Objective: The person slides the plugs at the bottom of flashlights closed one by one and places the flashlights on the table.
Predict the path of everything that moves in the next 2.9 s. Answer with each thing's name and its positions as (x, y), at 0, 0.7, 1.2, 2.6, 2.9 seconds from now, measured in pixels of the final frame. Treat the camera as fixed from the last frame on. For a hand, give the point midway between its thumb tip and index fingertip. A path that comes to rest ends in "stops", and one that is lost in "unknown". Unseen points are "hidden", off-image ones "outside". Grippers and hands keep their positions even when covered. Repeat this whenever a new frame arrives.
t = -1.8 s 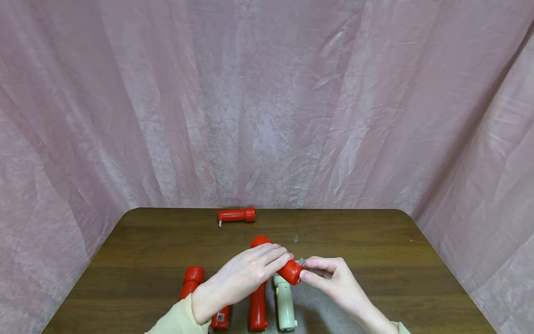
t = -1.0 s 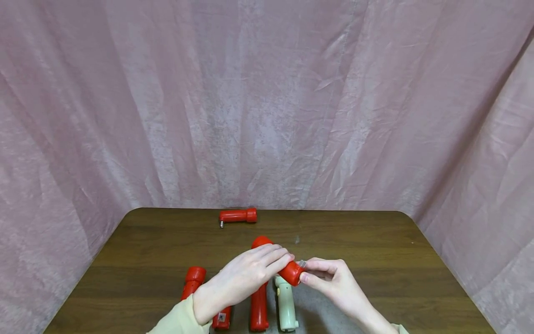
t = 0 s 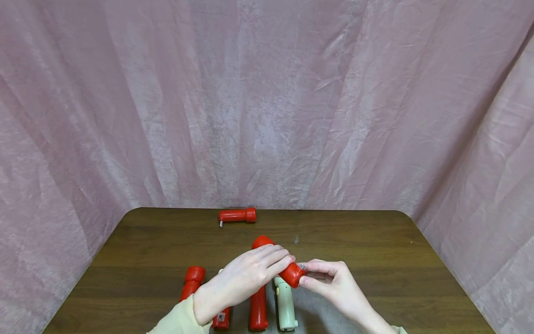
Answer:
red flashlight: (279, 261) (279, 262) (280, 263) (293, 277) (301, 280)
left hand: (281, 262) (283, 263) (284, 264) (296, 280) (302, 283)
right hand: (294, 274) (294, 276) (294, 277) (307, 293) (311, 297)

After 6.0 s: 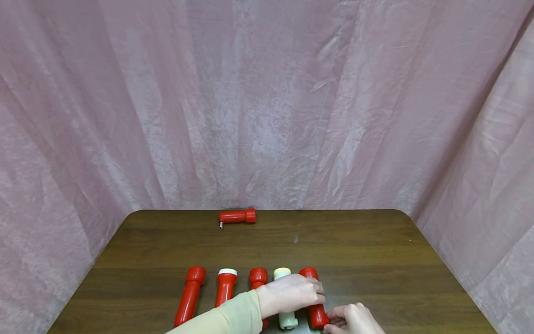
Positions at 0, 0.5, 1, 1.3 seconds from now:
left hand: (312, 301) (314, 297) (307, 285) (298, 270)
right hand: (322, 325) (321, 311) (318, 301) (315, 297)

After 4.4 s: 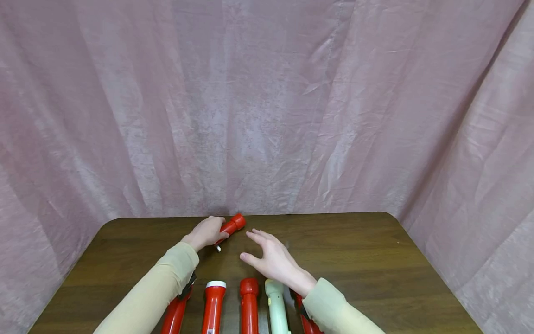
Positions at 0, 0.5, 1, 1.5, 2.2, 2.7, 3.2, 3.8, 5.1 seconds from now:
red flashlight: (230, 228) (229, 231) (232, 218) (232, 217) (237, 228) (241, 236) (245, 245) (251, 250) (255, 254)
left hand: (225, 230) (225, 234) (232, 220) (233, 218) (240, 228) (243, 235) (246, 241) (252, 248) (255, 251)
right hand: (242, 243) (241, 242) (244, 236) (244, 240) (246, 255) (248, 262) (254, 269) (260, 275) (262, 279)

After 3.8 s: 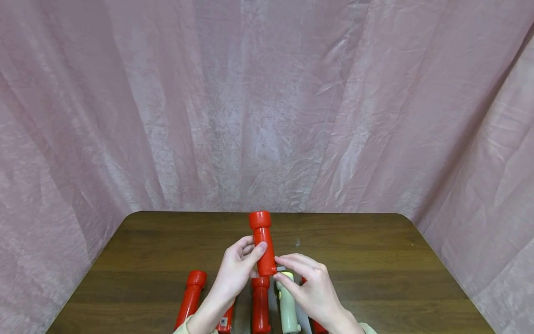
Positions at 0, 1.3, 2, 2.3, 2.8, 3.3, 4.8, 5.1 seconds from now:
red flashlight: (264, 243) (267, 247) (270, 250) (271, 250) (273, 251) (275, 252) (303, 265) (313, 267)
left hand: (265, 242) (267, 245) (271, 247) (272, 247) (274, 248) (275, 249) (299, 259) (309, 263)
right hand: (272, 267) (273, 271) (276, 273) (277, 273) (279, 274) (279, 274) (305, 283) (313, 284)

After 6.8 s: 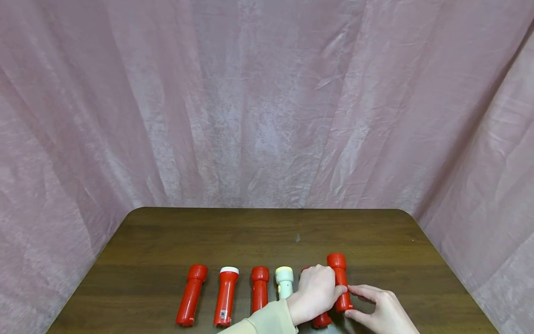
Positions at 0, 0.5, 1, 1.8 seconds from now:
red flashlight: (340, 282) (339, 287) (343, 292) (345, 292)
right hand: (343, 299) (342, 302) (346, 307) (355, 308)

